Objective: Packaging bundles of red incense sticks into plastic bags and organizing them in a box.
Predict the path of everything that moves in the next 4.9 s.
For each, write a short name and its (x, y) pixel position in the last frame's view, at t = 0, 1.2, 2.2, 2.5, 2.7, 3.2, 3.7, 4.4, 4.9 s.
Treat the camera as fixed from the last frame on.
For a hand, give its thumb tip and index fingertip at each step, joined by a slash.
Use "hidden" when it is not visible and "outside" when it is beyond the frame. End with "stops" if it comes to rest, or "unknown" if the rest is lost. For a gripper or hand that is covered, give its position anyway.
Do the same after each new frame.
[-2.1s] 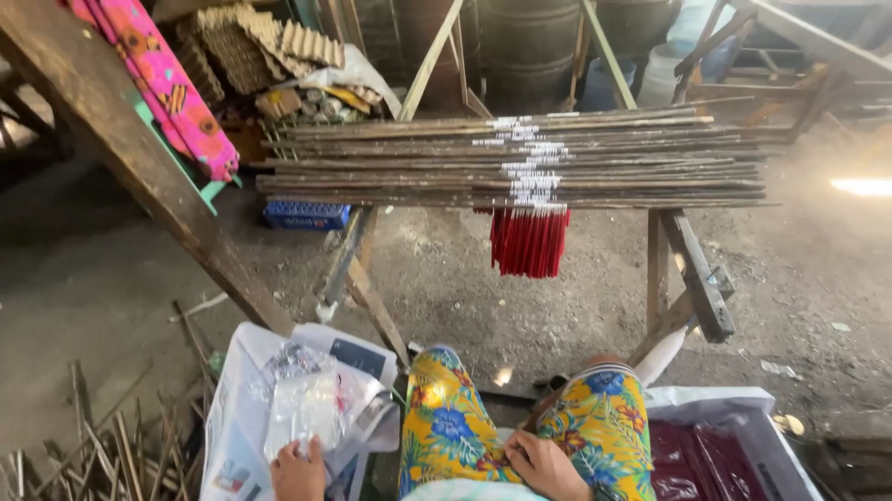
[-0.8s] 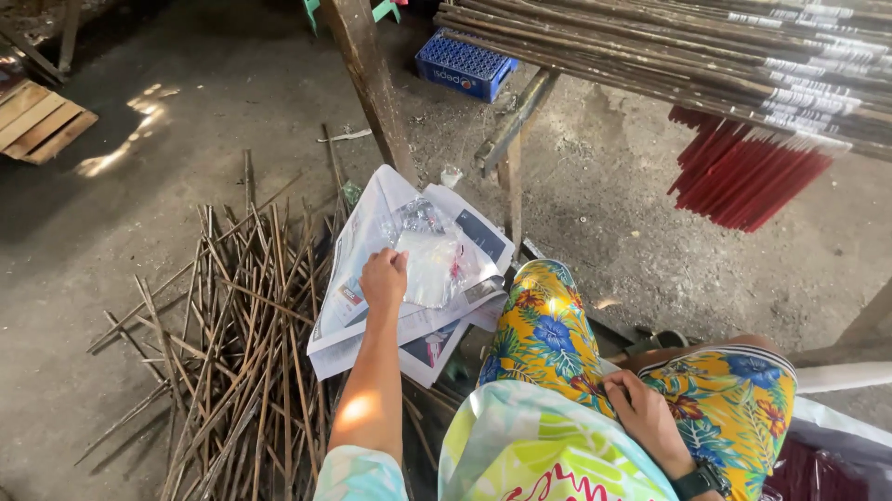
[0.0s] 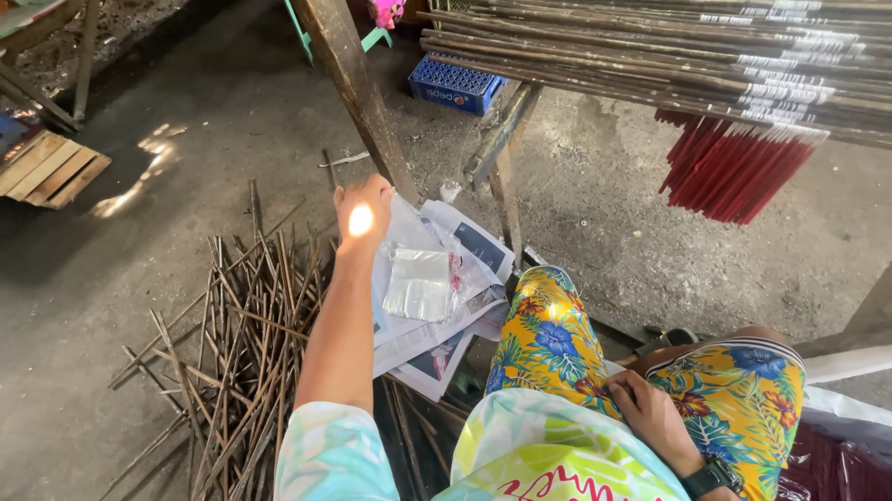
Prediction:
clear plastic bag: (394, 230) (590, 324) (636, 333) (617, 339) (631, 340) (591, 303) (630, 349) (655, 342) (675, 331)
left hand: (384, 190)/(386, 199) (568, 270)/(553, 230) (406, 256)/(373, 257) (531, 296)/(529, 273) (625, 305)/(623, 315) (524, 225)/(535, 235) (665, 364)/(671, 327) (708, 378)/(670, 357) (697, 237)/(687, 235)
right hand: (613, 386)/(611, 389) (607, 320)/(606, 331) (677, 329)/(653, 340) (658, 334)/(641, 341) (614, 366)/(624, 347) (676, 347)/(667, 354) (661, 352)/(652, 354) (673, 331)/(674, 348) (714, 344)/(722, 340)

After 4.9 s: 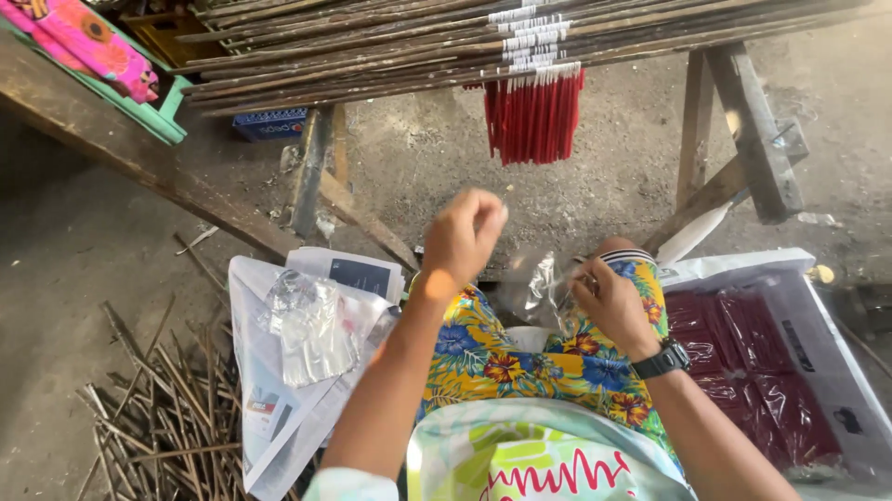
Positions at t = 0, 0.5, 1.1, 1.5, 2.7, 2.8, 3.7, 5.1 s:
clear plastic bag: (541, 289) (562, 294) (563, 294) (560, 308) (578, 191) (566, 204) (601, 214) (581, 198)
dark wooden rod: hidden (508, 76) (500, 146) (491, 142) stops
light brown wooden rod: hidden (509, 73) (502, 141) (492, 129) stops
bundle of red incense sticks: hidden (539, 111) (540, 162) (557, 189) (537, 174) (541, 186) (522, 202) (533, 199)
left hand: (502, 212)/(496, 213) (502, 90)/(485, 71) (512, 140)/(483, 139) (491, 166)/(485, 159) (531, 164)/(517, 154) (536, 158)/(527, 154) (551, 189)/(547, 182) (550, 216)/(545, 210)
right hand: (574, 287)/(580, 279) (580, 293)/(581, 295) (575, 301)/(579, 290) (567, 310)/(568, 299) (601, 176)/(600, 180) (590, 182)/(593, 190) (644, 215)/(634, 213) (601, 208)/(600, 203)

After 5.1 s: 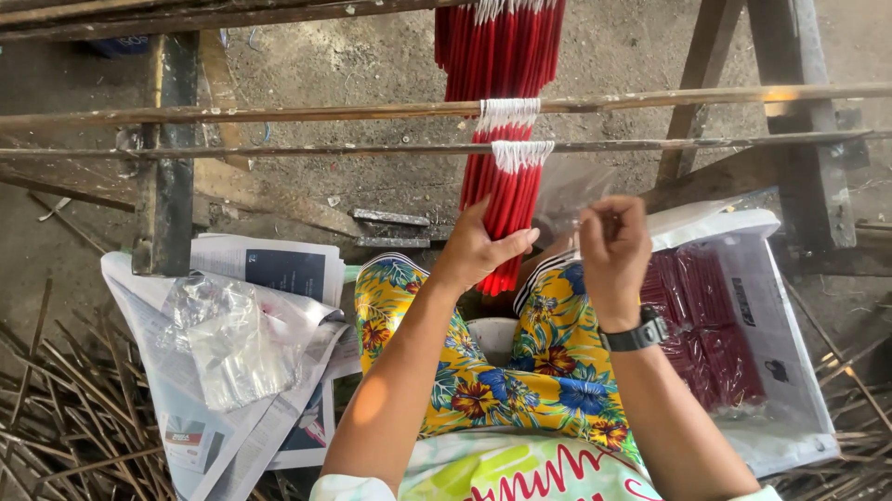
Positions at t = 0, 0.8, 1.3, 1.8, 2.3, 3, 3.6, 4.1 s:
clear plastic bag: (571, 199) (551, 217) (523, 260) (505, 288) (513, 274) (503, 280) (503, 282) (536, 272)
dark wooden rod: (460, 147) (460, 147) (446, 125) (448, 150) stops
bundle of red incense sticks: (510, 202) (497, 208) (476, 206) (469, 207) (477, 197) (476, 197) (479, 210) (491, 194)
bundle of red incense sticks: (488, 156) (488, 156) (488, 156) (488, 156) (488, 156) (488, 156) (512, 153) (450, 166)
left hand: (536, 237)/(529, 225) (523, 228)/(509, 207) (514, 213)/(506, 196) (501, 213)/(489, 195) (477, 241)/(481, 234) (472, 249)/(475, 242) (556, 143)/(562, 118) (490, 128)/(478, 140)
right hand: (596, 214)/(597, 208) (583, 215)/(580, 217) (529, 251)/(523, 249) (524, 253)/(520, 256) (525, 235)/(521, 236) (496, 271)/(515, 265) (498, 280)/(512, 273) (527, 247)/(535, 247)

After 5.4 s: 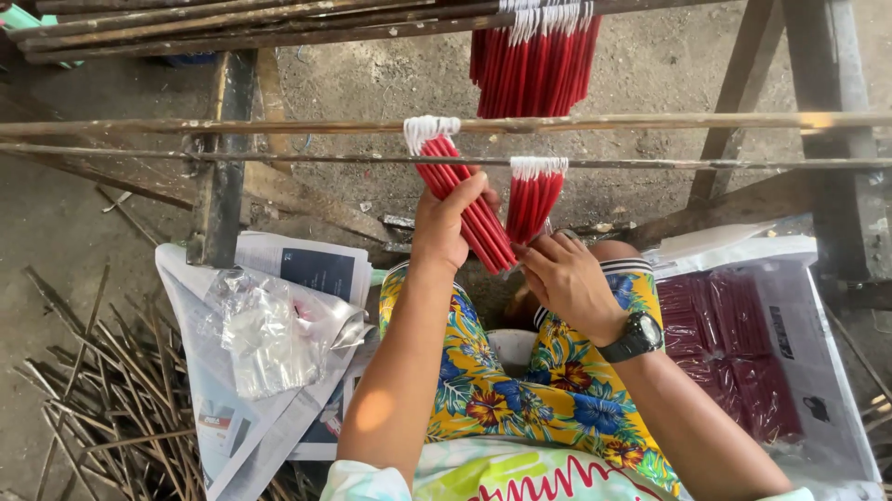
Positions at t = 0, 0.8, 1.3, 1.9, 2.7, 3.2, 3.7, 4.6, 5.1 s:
clear plastic bag: (530, 248) hidden hidden (502, 265) (487, 271) (485, 234) (497, 250) outside outside
dark wooden rod: (474, 160) (474, 160) (474, 160) (474, 160) (474, 160) (474, 160) (456, 153) outside outside
light brown wooden rod: (453, 125) (458, 138) (460, 146) (463, 148) (450, 141) (450, 141) (451, 146) outside outside
bundle of red incense sticks: (534, 199) (533, 192) (534, 193) (533, 193) (528, 186) (533, 176) (516, 222) outside hidden
bundle of red incense sticks: (463, 199) (474, 196) (480, 197) (479, 199) (486, 184) (488, 180) (492, 215) outside hidden
left hand: (484, 181)/(476, 173) (486, 167)/(468, 157) (490, 169)/(477, 171) (495, 172)/(478, 173) (473, 212)/(486, 178) (439, 205)/(437, 191) (430, 115)/(431, 117) outside outside
right hand: (519, 264)/(515, 256) (513, 268)/(505, 252) (508, 280)/(499, 266) (508, 282)/(505, 266) (491, 243)/(488, 245) (498, 223)/(500, 231) (573, 203)/(537, 206) outside outside

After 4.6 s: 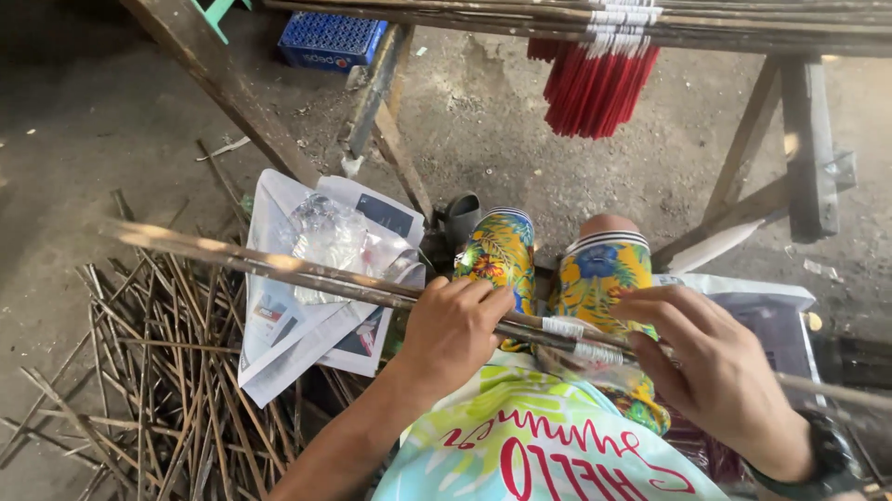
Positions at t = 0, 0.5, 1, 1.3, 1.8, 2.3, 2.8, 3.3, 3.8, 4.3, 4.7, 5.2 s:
clear plastic bag: (571, 362) (565, 355) (559, 348) (556, 344) (564, 342) (570, 339) (551, 325) (557, 317) (551, 314) (572, 330) (562, 321) (554, 318)
dark wooden rod: (523, 331) (513, 327) (483, 337) (506, 330) (545, 323) (557, 331) (532, 331) (559, 343) (516, 339) (463, 324) (422, 314) (397, 314)
light brown wooden rod: (523, 320) (515, 316) (485, 323) (473, 319) (416, 320) (293, 288) (155, 338) (2, 346) hidden hidden hidden hidden
bundle of red incense sticks: (592, 359) hidden hidden hidden (566, 343) (570, 344) (556, 333) (565, 324) (556, 319) (577, 335) (566, 326) (557, 323)
bundle of red incense sticks: (562, 341) hidden hidden hidden (559, 329) (568, 324) (544, 313) (554, 309) (545, 307) (563, 319) (556, 311) (549, 308)
left hand: (493, 337)/(499, 313) (520, 350)/(499, 313) (488, 337)/(458, 325) (478, 331)/(446, 318) (468, 323)/(438, 321) (266, 305)/(251, 286) (175, 342)/(156, 335) outside (450, 385)/(444, 335) (433, 341)/(429, 314) (393, 327)/(390, 306) (355, 319)/(348, 316)
right hand: (632, 338)/(620, 313) (564, 328)/(568, 313) (554, 335)/(555, 320) (553, 331)/(557, 314) (566, 318)/(569, 308) (597, 319)/(599, 299) (566, 332)/(567, 290) (600, 308)/(595, 293) (578, 301)/(575, 289) (596, 312)/(560, 311) (583, 326)/(587, 312) (570, 325)/(574, 314)

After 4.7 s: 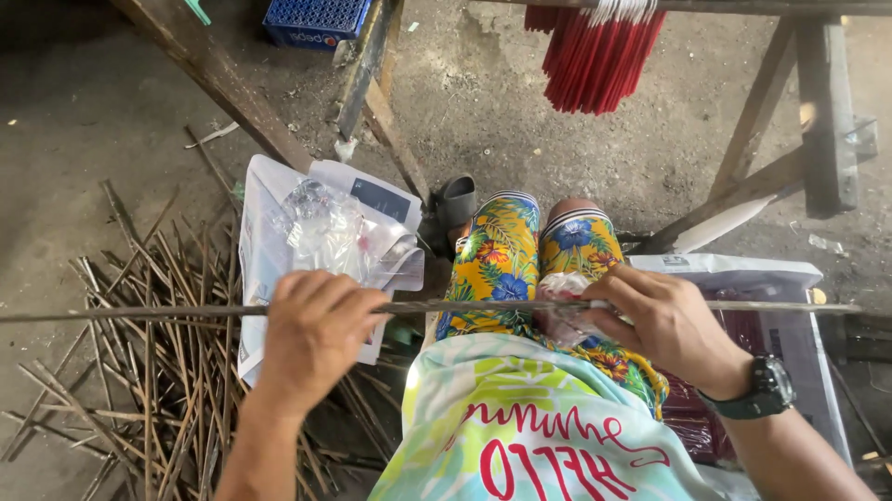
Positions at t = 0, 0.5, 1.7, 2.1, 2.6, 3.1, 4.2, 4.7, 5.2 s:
clear plastic bag: (564, 309) (556, 306) (553, 302) (553, 298) (556, 280) (567, 284) (557, 285) (554, 284) (565, 285)
dark wooden rod: (418, 306) (392, 307) (208, 357) (200, 338) (220, 332) (276, 322) (220, 327) (202, 314) (20, 237)
bundle of red incense sticks: (569, 315) (558, 311) (552, 308) (554, 303) (558, 290) (567, 292) (559, 291) (555, 289) (562, 294)
bundle of red incense sticks: (557, 299) (550, 296) (544, 296) (546, 290) (548, 278) (557, 281) (549, 278) (548, 276) (551, 284)
left hand: (388, 320)/(385, 299) (349, 314)/(340, 311) (82, 358)/(110, 381) (39, 350)/(66, 360) (37, 341)/(95, 359) (250, 322)/(230, 335) (158, 332)/(154, 343) unknown
right hand: (586, 314)/(590, 299) (572, 313)/(576, 301) (575, 316)/(578, 297) (590, 303)/(586, 292) (582, 291)/(581, 268) (589, 291)/(576, 271) (578, 298)/(572, 286) (561, 303)/(559, 285) (596, 290)/(581, 277)

